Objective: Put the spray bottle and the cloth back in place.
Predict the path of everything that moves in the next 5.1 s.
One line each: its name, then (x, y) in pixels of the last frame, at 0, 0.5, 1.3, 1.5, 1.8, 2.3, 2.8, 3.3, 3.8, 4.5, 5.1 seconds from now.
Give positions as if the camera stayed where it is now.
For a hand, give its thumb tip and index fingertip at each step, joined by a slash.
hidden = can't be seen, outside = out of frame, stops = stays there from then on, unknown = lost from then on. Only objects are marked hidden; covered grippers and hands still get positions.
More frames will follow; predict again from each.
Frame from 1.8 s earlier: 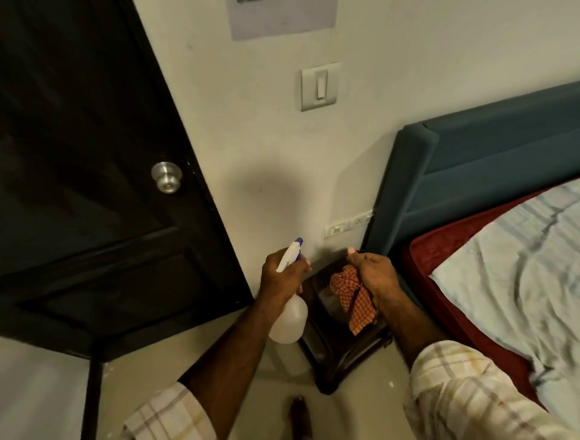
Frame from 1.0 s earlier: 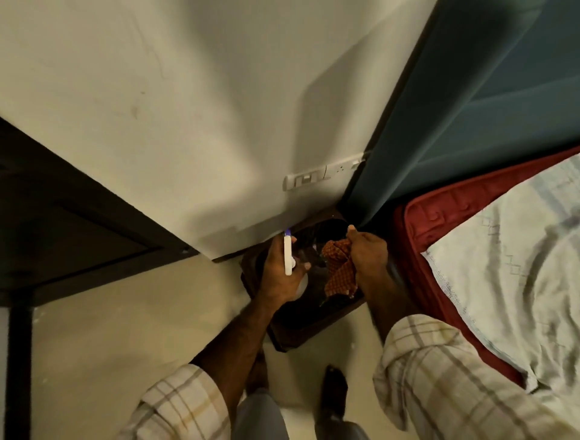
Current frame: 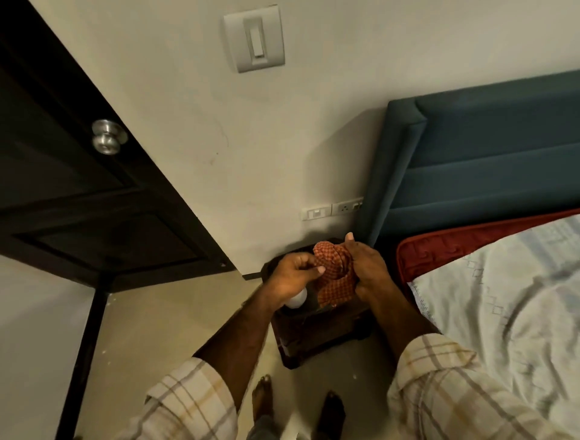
orange checkered cloth: (333, 272) (326, 281) (319, 282) (334, 285) (328, 276) (329, 276) (336, 281) (305, 259) (315, 265) (306, 251) (285, 231)
left hand: (319, 269)/(321, 270) (322, 265)/(320, 263) (304, 283)/(305, 242) (301, 279)/(307, 240) (305, 260)/(306, 242) (308, 271)/(307, 258) (305, 276)/(301, 270) (276, 220)/(265, 224) (294, 247)/(297, 220) (287, 212)/(293, 215) (246, 213)/(250, 213)
right hand: (347, 232)/(335, 248) (346, 276)/(342, 271) (341, 298)/(344, 273) (340, 272)/(345, 269) (365, 256)/(367, 259) (361, 258)/(362, 248) (370, 218)/(363, 220) (358, 246)/(369, 253) (330, 238)/(324, 238) (321, 246)/(325, 252) (339, 230)/(346, 225)

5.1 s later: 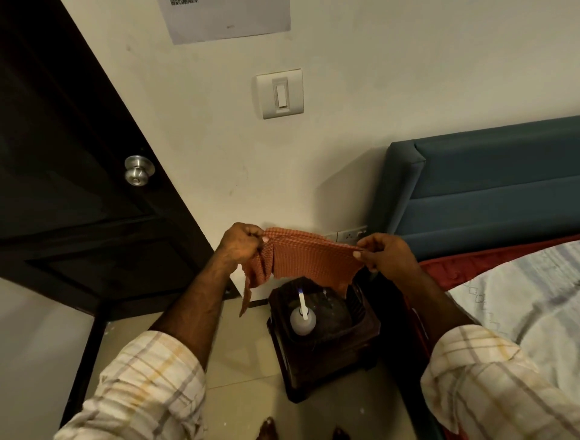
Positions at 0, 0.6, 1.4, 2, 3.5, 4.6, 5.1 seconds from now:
orange checkered cloth: (304, 257) (329, 275) (341, 288) (332, 294) (306, 277) (324, 283) (317, 293)
left hand: (266, 239)/(271, 240) (299, 254)/(304, 234) (307, 257)/(307, 242) (307, 263)/(310, 249) (254, 251)/(257, 249) (316, 257)/(321, 245) (312, 264)/(316, 259)
right hand: (354, 256)/(359, 251) (340, 255)/(337, 245) (328, 256)/(324, 253) (320, 258)/(323, 256) (360, 245)/(361, 243) (331, 253)/(328, 248) (336, 267)/(322, 235)

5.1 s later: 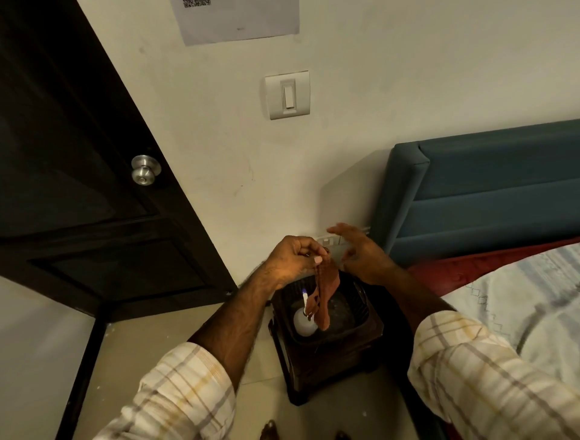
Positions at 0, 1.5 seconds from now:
orange checkered cloth: (324, 290) (348, 324)
left hand: (319, 262)/(322, 257) (331, 294)/(328, 289)
right hand: (342, 265)/(329, 234) (353, 294)/(351, 285)

